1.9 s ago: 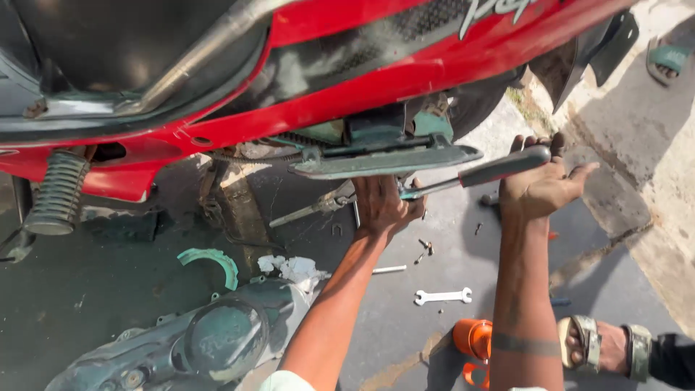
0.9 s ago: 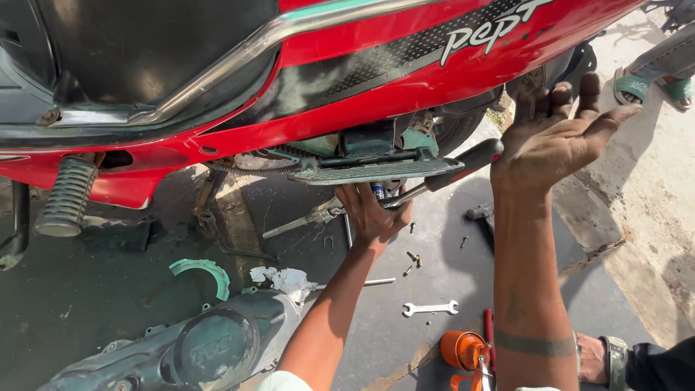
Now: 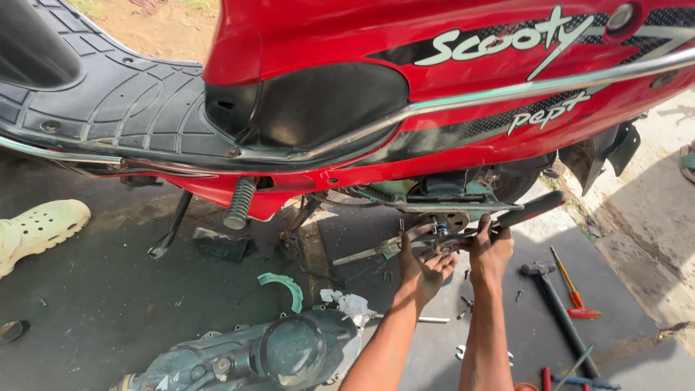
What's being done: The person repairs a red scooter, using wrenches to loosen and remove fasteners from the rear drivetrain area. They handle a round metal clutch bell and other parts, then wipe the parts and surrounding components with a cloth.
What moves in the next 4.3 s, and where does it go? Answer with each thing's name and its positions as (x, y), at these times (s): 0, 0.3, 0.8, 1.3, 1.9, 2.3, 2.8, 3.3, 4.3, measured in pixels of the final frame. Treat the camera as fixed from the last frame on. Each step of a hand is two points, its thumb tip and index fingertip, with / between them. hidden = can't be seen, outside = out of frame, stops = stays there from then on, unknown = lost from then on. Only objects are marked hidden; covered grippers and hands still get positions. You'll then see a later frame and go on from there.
ratchet wrench with black and red grip and socket: (500, 223) (495, 233) (467, 265) (459, 259) (455, 260) (455, 262) (462, 261) (457, 261) (467, 258)
left hand: (403, 237)/(424, 246) (405, 227)/(440, 232) (414, 228)/(431, 232) (400, 231)/(433, 238) (415, 243)/(424, 245) (414, 239)/(422, 236) (411, 231)/(430, 235) (404, 229)/(424, 227) (409, 222)/(418, 224)
right hand: (484, 218)/(482, 225) (487, 229)/(482, 232) (465, 251)/(464, 253) (458, 247)/(454, 249) (455, 250)/(451, 253) (456, 250)/(452, 251) (458, 246)/(456, 251) stops

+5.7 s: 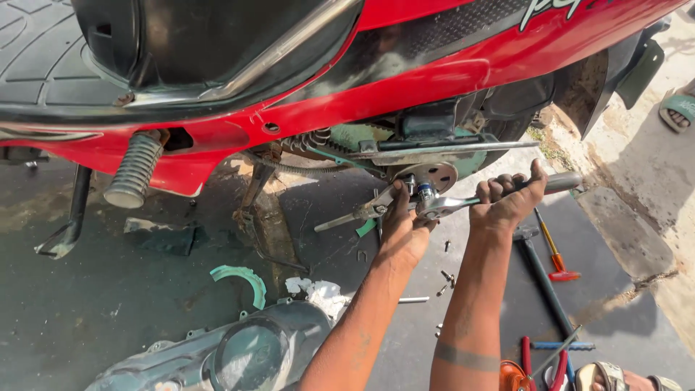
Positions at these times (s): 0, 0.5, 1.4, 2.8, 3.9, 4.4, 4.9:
ratchet wrench with black and red grip and socket: (497, 195) (491, 166) (444, 217) (406, 331) stops
Y-shaped metal clutch holder tool: (366, 212) (364, 207) (363, 212) (350, 278) stops
left hand: (397, 181)/(409, 179) (396, 181)/(407, 182) (394, 180)/(405, 175) (425, 167)/(401, 160) (427, 148)/(414, 155) stops
right hand: (534, 160)/(516, 179) (569, 158)/(511, 152) (479, 219)/(469, 211) (427, 183)/(426, 192) (424, 175)/(424, 185) (420, 188)/(420, 188) (419, 192)/(418, 187)

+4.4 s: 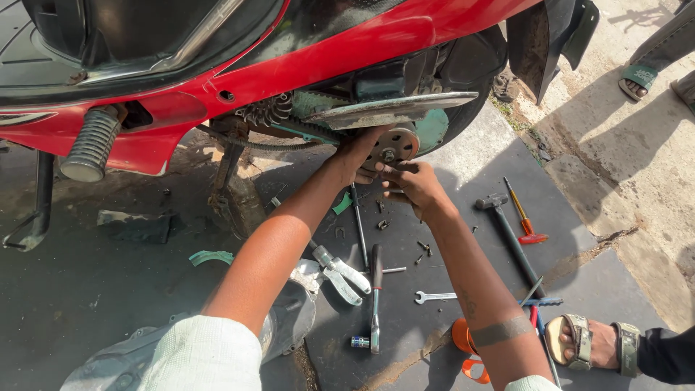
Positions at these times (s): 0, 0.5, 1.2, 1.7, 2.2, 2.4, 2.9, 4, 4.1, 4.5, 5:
round metal clutch bell: (391, 149) (389, 150) (392, 144) (393, 143) (394, 143) (393, 142) (393, 139) (384, 335) (385, 343) (377, 307) (353, 340)
left hand: (389, 120)/(379, 136) (387, 122)/(378, 135) (388, 118)/(374, 124) (389, 117)/(375, 129) (390, 116)/(382, 133) (388, 116)/(379, 128) (390, 115)/(379, 126) (375, 383)/(405, 304) outside/(409, 304) (401, 384)/(394, 260) (328, 356)/(386, 345)
right hand: (386, 162)/(387, 163) (386, 167)/(386, 163) (383, 164)/(394, 154) (412, 149)/(398, 153) (412, 150)/(399, 152) (408, 146)/(398, 151) (400, 144)/(399, 147) (406, 322)/(394, 341) (406, 326)/(392, 349) (411, 308)/(388, 331) (418, 329)/(414, 315)

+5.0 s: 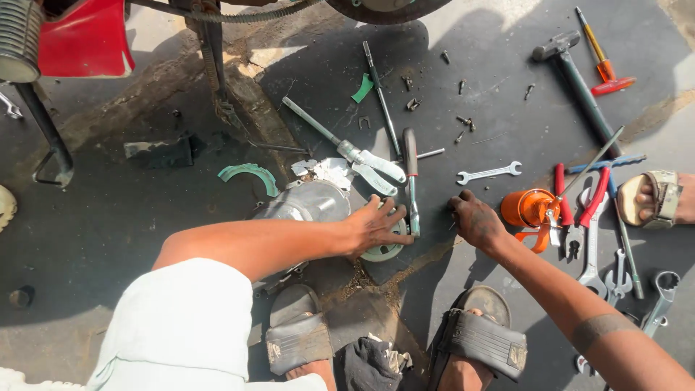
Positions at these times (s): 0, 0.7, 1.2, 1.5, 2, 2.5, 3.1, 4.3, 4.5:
ratchet wrench with black and red grip and socket: (412, 180) (420, 176) (396, 168) stops
round metal clutch bell: (380, 235) (381, 249) (384, 256) (383, 245) (299, 182) (264, 172) (274, 178) (269, 180) (274, 187)
black and grey cloth: (375, 364) (375, 364) (375, 364) (375, 364) (350, 348) (310, 287) (265, 230) (238, 207) (264, 202)
left hand: (355, 250)/(415, 237) (365, 260)/(409, 240) (382, 252)/(408, 250) (367, 275)/(399, 230) (264, 165)/(321, 163) (269, 208)/(274, 116) (280, 231)/(284, 119) (270, 173)/(293, 137) (274, 172)/(303, 145)
right hand: (454, 219)/(450, 204) (446, 218)/(441, 193) (440, 239)/(442, 228) (400, 345)/(397, 320) (382, 333)/(381, 322) (376, 242)/(378, 226) (320, 178)/(330, 157) (307, 213)/(286, 200) (327, 199)/(309, 192)

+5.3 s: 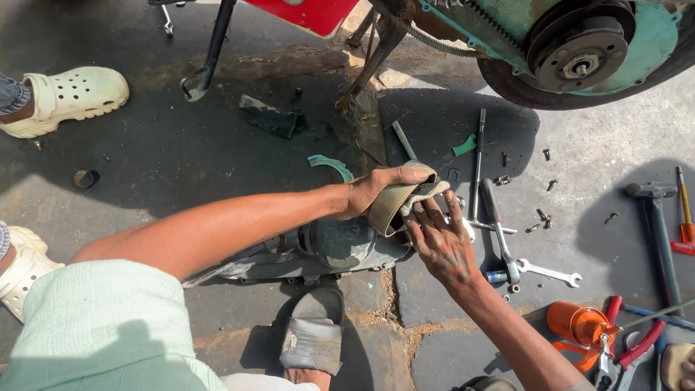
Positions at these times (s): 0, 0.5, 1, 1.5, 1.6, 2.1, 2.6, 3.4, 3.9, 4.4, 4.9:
round metal clutch bell: (401, 200) (402, 194) (403, 226) (408, 212) (406, 204) (405, 206) (402, 202) (402, 211) (408, 218) (393, 217) (384, 221)
black and grey cloth: (421, 201) (390, 238) (426, 263) (428, 223) (429, 216) (415, 225) (380, 249) (417, 222) (405, 272) (427, 227) (395, 243)
left hand: (420, 183)/(431, 191) (428, 181)/(432, 176) (385, 277)/(437, 191) (422, 203)/(435, 187) (418, 183)/(433, 209) (415, 200)/(427, 184) (416, 192)/(427, 191) (413, 194)/(415, 218) (415, 237)/(430, 181) (409, 190)/(411, 224) (398, 187)/(404, 223)
right hand: (416, 232)/(405, 216) (372, 240)/(388, 215) (442, 227)/(422, 222) (417, 241)/(401, 229) (424, 234)/(408, 224) (405, 252)/(396, 229) (395, 260)/(391, 233) (392, 251)/(393, 231) (432, 234)/(415, 221) (405, 252)/(393, 235) (396, 260)/(385, 238)

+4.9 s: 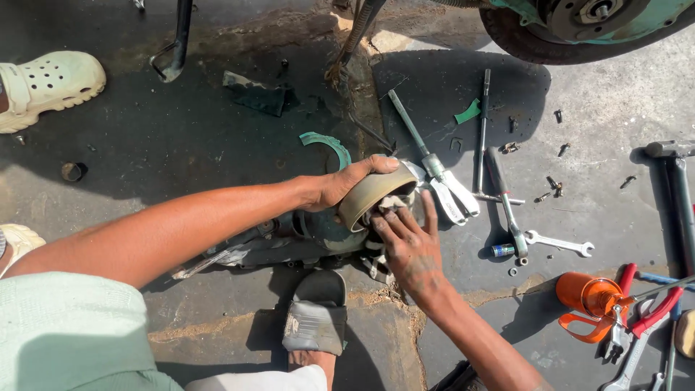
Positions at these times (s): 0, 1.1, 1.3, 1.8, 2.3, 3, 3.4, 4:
round metal clutch bell: (377, 194) (396, 203) (398, 209) (381, 192) (367, 192) (364, 188) (378, 201) (399, 209)
black and grey cloth: (391, 217) (464, 205) (467, 204) (438, 198) (450, 204) (398, 222) (406, 203) (361, 265)
left hand: (390, 157)/(400, 195) (385, 137)/(423, 223) (387, 143)/(423, 216) (380, 149)/(396, 195) (366, 146)/(388, 190) (366, 146)/(400, 174) (390, 165)/(409, 200) (403, 219)/(409, 169)
right hand: (394, 234)/(381, 211) (493, 190)/(486, 190) (492, 190)/(485, 190) (464, 209)/(478, 186) (422, 218)/(431, 186) (427, 206)/(432, 190) (370, 237)/(370, 211) (399, 211)/(399, 203)

